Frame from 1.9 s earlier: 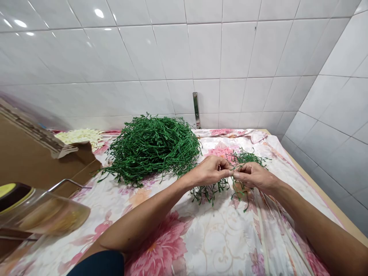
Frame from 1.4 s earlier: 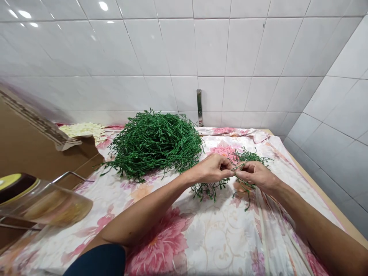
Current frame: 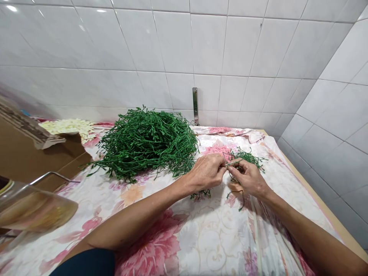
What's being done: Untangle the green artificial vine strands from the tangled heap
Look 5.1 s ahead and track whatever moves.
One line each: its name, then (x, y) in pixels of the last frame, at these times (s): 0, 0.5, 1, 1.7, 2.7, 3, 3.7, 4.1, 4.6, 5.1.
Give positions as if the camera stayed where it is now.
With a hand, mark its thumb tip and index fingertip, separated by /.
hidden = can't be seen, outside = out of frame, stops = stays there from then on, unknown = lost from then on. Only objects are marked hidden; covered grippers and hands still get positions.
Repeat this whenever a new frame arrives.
left hand: (225, 169)/(223, 171) (226, 170)/(223, 171) (225, 171)/(222, 172) (221, 168)/(220, 173) (230, 162)/(223, 168) (235, 164)/(224, 171) (234, 164)/(222, 169) (232, 165)/(224, 169) (229, 164)/(225, 169) (227, 164)/(226, 167)
right hand: (228, 167)/(227, 169) (229, 168)/(228, 170) (231, 169)/(231, 173) (229, 165)/(228, 169) (241, 161)/(239, 159) (231, 165)/(230, 164) (234, 162)/(234, 166) (231, 165)/(233, 167) (231, 165)/(231, 168) (232, 167)/(231, 171)

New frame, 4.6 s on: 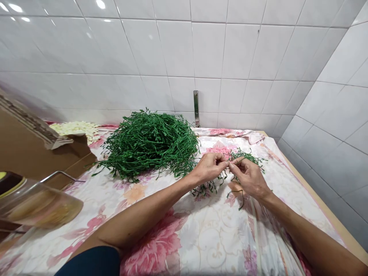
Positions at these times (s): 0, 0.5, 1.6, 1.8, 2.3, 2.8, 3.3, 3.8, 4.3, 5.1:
green artificial vine strand: (213, 180) (216, 176) (209, 169) (210, 170) (217, 174) (219, 177) (217, 176) stops
left hand: (228, 164)/(225, 169) (227, 164)/(226, 167) (226, 151)/(220, 158) (227, 152)/(222, 158) (234, 162)/(229, 165) (230, 162)/(227, 167) (233, 169)/(226, 172) (234, 167)/(225, 172) (232, 167)/(222, 171) (237, 168)/(220, 170)
right hand: (230, 164)/(231, 167) (231, 167)/(230, 170) (255, 157)/(257, 161) (256, 156)/(258, 161) (234, 169)/(231, 169) (235, 168)/(236, 173) (235, 167)/(236, 170) (235, 167)/(232, 165) (235, 169)/(232, 168) (235, 170)/(231, 170)

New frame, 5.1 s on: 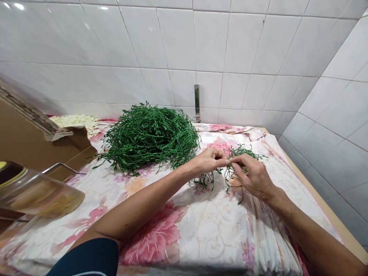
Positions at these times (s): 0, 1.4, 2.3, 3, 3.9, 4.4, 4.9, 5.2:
green artificial vine strand: (216, 172) (209, 167) (214, 172) (215, 174) (221, 173) (224, 172) (223, 173) (220, 170)
left hand: (237, 163)/(220, 165) (228, 153)/(219, 159) (234, 160)/(226, 164) (236, 164)/(227, 168) (232, 164)/(228, 169) (230, 164)/(227, 168) (226, 167)/(227, 169) (227, 163)/(226, 166)
right hand: (235, 165)/(232, 165) (253, 150)/(253, 151) (237, 162)/(234, 157) (236, 163)/(234, 165) (233, 168)/(233, 170) stops

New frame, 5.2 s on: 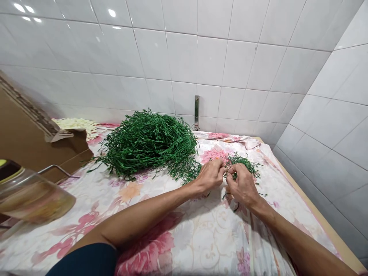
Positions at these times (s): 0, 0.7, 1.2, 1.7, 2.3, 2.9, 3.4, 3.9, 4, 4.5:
green artificial vine strand: (217, 176) (212, 173) (215, 176) (218, 177) (216, 176) (217, 180) (211, 184) stops
left hand: (224, 169)/(223, 172) (229, 160)/(222, 165) (232, 164)/(224, 168) (229, 167)/(226, 172) (228, 174)/(225, 172) (219, 179)/(218, 179) (215, 180)/(212, 185) stops
right hand: (230, 174)/(231, 176) (244, 156)/(245, 159) (235, 167)/(231, 165) (230, 174)/(230, 177) (227, 171)/(229, 174) (223, 179)/(222, 180) (217, 183)/(217, 187) (215, 186)/(214, 184) (215, 186)/(213, 187) (216, 185)/(216, 182)

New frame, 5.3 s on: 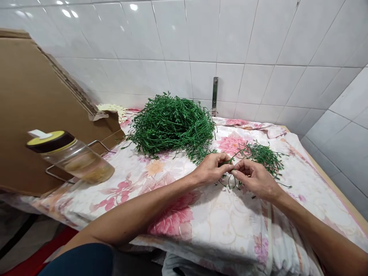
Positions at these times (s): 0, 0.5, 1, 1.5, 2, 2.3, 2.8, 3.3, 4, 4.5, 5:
green artificial vine strand: (229, 170) (228, 168) (231, 168) (230, 168) (230, 168) (230, 169) (231, 169) (232, 170) (223, 165) (221, 163) (227, 164)
left hand: (235, 167)/(229, 170) (235, 165)/(231, 169) (235, 166)/(227, 171) (237, 165)/(228, 172) (236, 164)/(229, 171) (235, 165)/(226, 170) (235, 166)/(229, 170) (237, 169)/(230, 175) (229, 157)/(221, 162) (232, 155)/(225, 162) (237, 160)/(230, 166)
right hand: (232, 171)/(234, 173) (236, 169)/(235, 171) (237, 169)/(233, 171) (238, 169)/(233, 172) (237, 169)/(233, 168) (238, 170)/(235, 170) (238, 172)/(235, 172) (236, 177)/(239, 176) (234, 175)/(237, 178) (258, 149)/(261, 152) (235, 165)/(235, 165)

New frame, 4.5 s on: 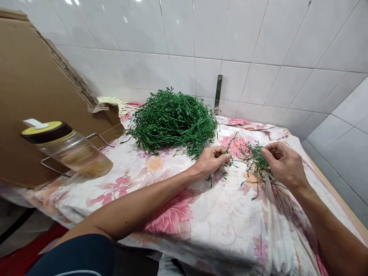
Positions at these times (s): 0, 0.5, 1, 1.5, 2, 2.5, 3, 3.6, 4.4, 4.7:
green artificial vine strand: (223, 163) (229, 164) (228, 163) (227, 162) (224, 163) (223, 160) (236, 163) (238, 158) (235, 169) (238, 158)
left hand: (234, 155)/(227, 162) (240, 160)/(232, 166) (237, 158)/(228, 164) (236, 156)/(231, 161) (233, 154)/(223, 159) (233, 148)/(232, 153) (238, 166)/(239, 162) (233, 166)/(233, 155) (228, 163)/(233, 157) (221, 146)/(219, 143)
right hand: (261, 150)/(264, 153) (237, 166)/(237, 165) (238, 167)/(239, 170) (239, 159)/(239, 160) (237, 168)/(235, 172) (265, 148)/(264, 145) (243, 159)/(242, 160) (260, 146)/(251, 150) (246, 154)/(242, 156) (263, 144)/(262, 144)

